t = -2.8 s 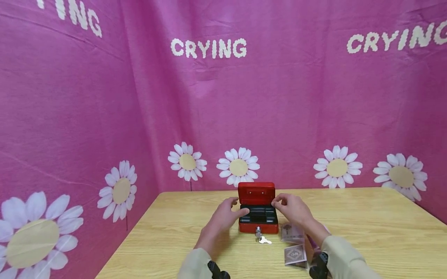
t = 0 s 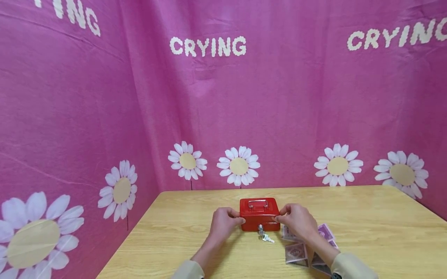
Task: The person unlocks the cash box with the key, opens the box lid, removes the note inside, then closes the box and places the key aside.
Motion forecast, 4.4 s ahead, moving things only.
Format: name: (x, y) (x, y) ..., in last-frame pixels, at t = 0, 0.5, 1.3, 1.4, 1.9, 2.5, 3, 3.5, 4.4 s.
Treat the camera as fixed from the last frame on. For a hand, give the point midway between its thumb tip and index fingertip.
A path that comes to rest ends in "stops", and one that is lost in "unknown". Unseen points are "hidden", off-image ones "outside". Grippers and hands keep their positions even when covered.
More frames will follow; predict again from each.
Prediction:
left hand: (244, 216) (245, 217) (245, 214) (246, 213) (249, 209) stops
right hand: (278, 216) (279, 216) (279, 216) (279, 217) (271, 225) (264, 229) stops

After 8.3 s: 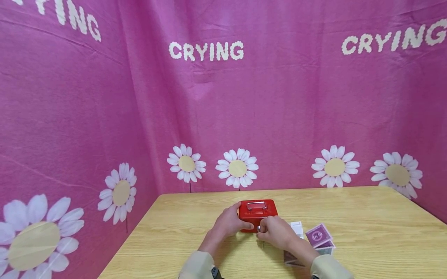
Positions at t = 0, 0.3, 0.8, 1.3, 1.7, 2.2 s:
small silver keys on a ring: (259, 230) (259, 231) (260, 233) (256, 236) (256, 237) (260, 242)

